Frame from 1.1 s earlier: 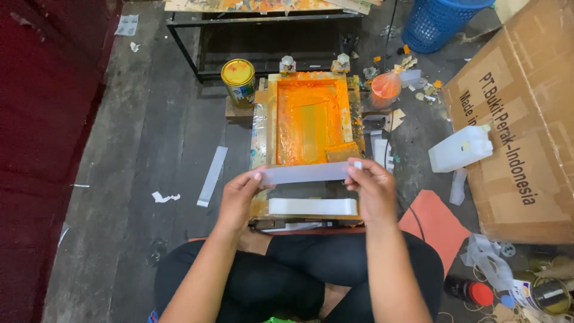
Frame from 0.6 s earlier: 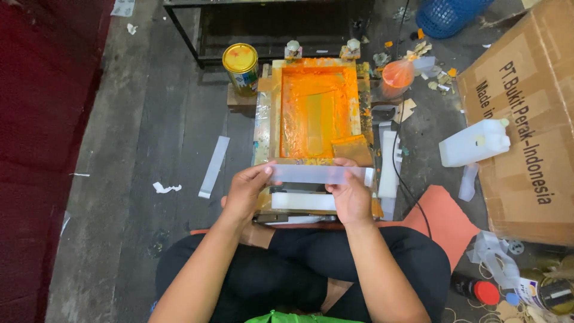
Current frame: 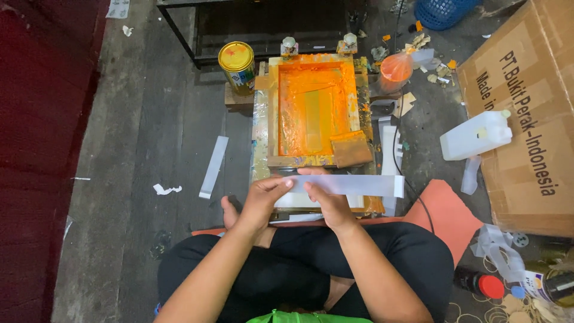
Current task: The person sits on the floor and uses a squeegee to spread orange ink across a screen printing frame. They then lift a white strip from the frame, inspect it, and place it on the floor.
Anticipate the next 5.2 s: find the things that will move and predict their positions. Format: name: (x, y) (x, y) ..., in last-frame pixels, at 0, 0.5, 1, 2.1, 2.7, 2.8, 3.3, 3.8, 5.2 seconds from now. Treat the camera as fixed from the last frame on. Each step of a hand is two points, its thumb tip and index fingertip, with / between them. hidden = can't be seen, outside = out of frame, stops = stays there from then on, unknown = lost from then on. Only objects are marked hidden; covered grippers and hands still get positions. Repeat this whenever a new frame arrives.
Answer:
translucent white strip: (346, 185) (351, 187) (337, 185) (285, 171) (282, 168) (282, 168) (276, 174) (258, 185) (274, 176)
left hand: (292, 182)/(292, 178) (300, 183)/(302, 181) (288, 178)/(289, 178) (240, 161)/(245, 168) (235, 160)/(243, 168) (236, 161)/(242, 168) (272, 175)/(282, 156) (296, 185)/(296, 175) (274, 165)/(261, 171)
right hand: (308, 184)/(302, 172) (303, 185)/(296, 176) (309, 180)/(302, 171) (318, 174)/(316, 164) (323, 171)/(321, 160) (323, 172)/(320, 160) (319, 176)/(315, 165) (300, 187)/(293, 177) (317, 176)/(313, 166)

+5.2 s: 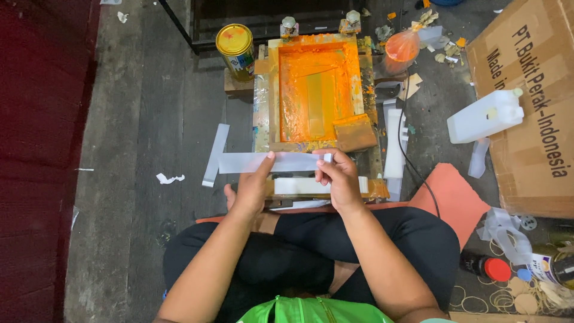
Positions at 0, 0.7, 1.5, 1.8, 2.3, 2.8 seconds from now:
translucent white strip: (275, 162) (294, 153) (297, 151) (294, 146) (293, 146) (296, 141)
left hand: (275, 151)/(262, 158) (256, 145)/(264, 146) (249, 145)/(248, 142) (248, 146)/(245, 138) (243, 149)/(242, 143) (246, 150)/(245, 148)
right hand: (319, 162)/(315, 152) (337, 152)/(334, 142) (338, 152)/(335, 143) (333, 152)/(333, 140) (335, 151)/(334, 140) (349, 153)/(346, 145)

